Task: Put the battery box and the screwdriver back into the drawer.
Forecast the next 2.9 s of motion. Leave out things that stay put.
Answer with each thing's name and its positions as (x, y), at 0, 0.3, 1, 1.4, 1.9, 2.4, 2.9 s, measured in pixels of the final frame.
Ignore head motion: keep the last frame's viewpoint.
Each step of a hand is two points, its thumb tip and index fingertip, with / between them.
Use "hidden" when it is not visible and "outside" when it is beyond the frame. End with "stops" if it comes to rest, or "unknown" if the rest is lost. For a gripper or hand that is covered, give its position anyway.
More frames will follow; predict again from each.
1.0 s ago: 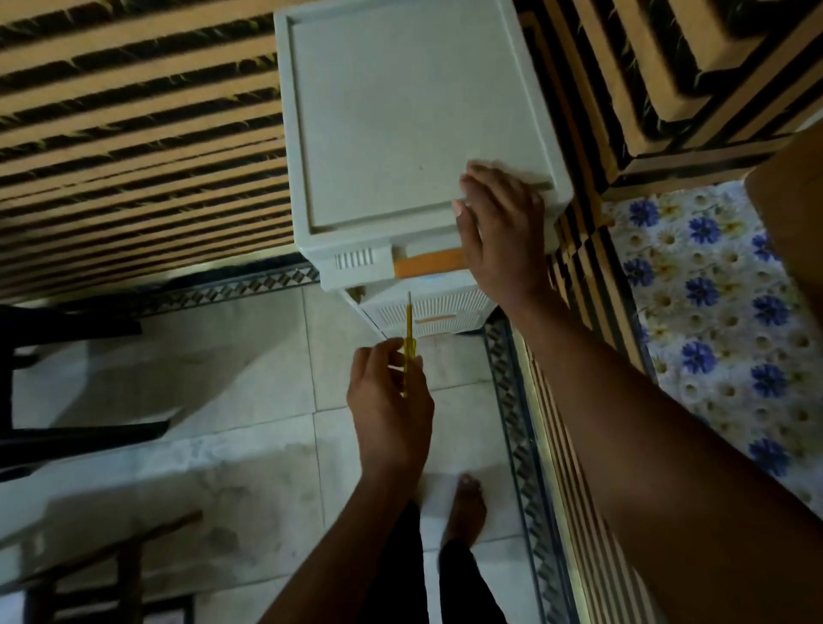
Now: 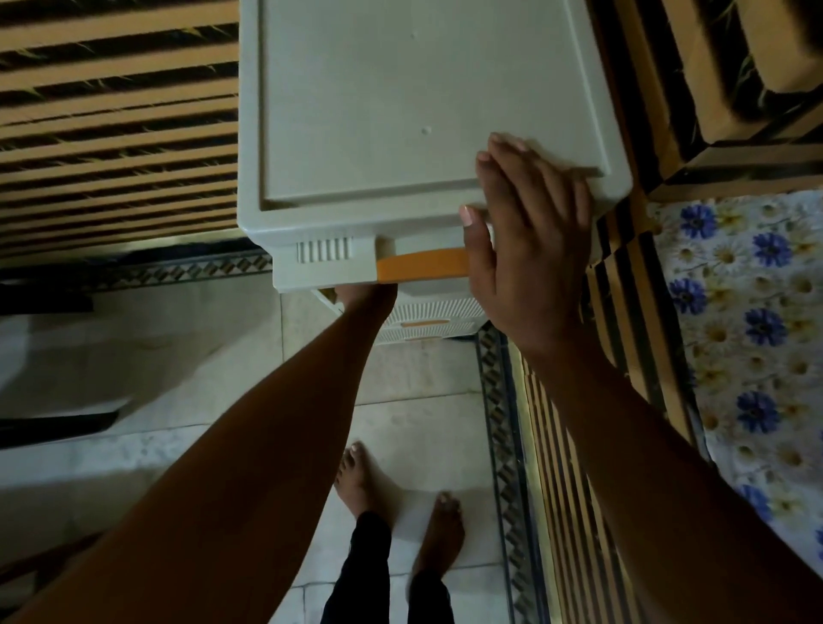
white ribbed drawer flap with orange handle: (424, 261) (424, 261) (425, 255) (433, 261) (453, 351) (438, 278) (435, 271)
right hand: (478, 199)/(492, 153) (476, 197)/(489, 155) (441, 292)/(455, 255) (442, 284)/(461, 288) (458, 435)/(474, 442) (426, 375)/(444, 317) (364, 311)/(445, 304)

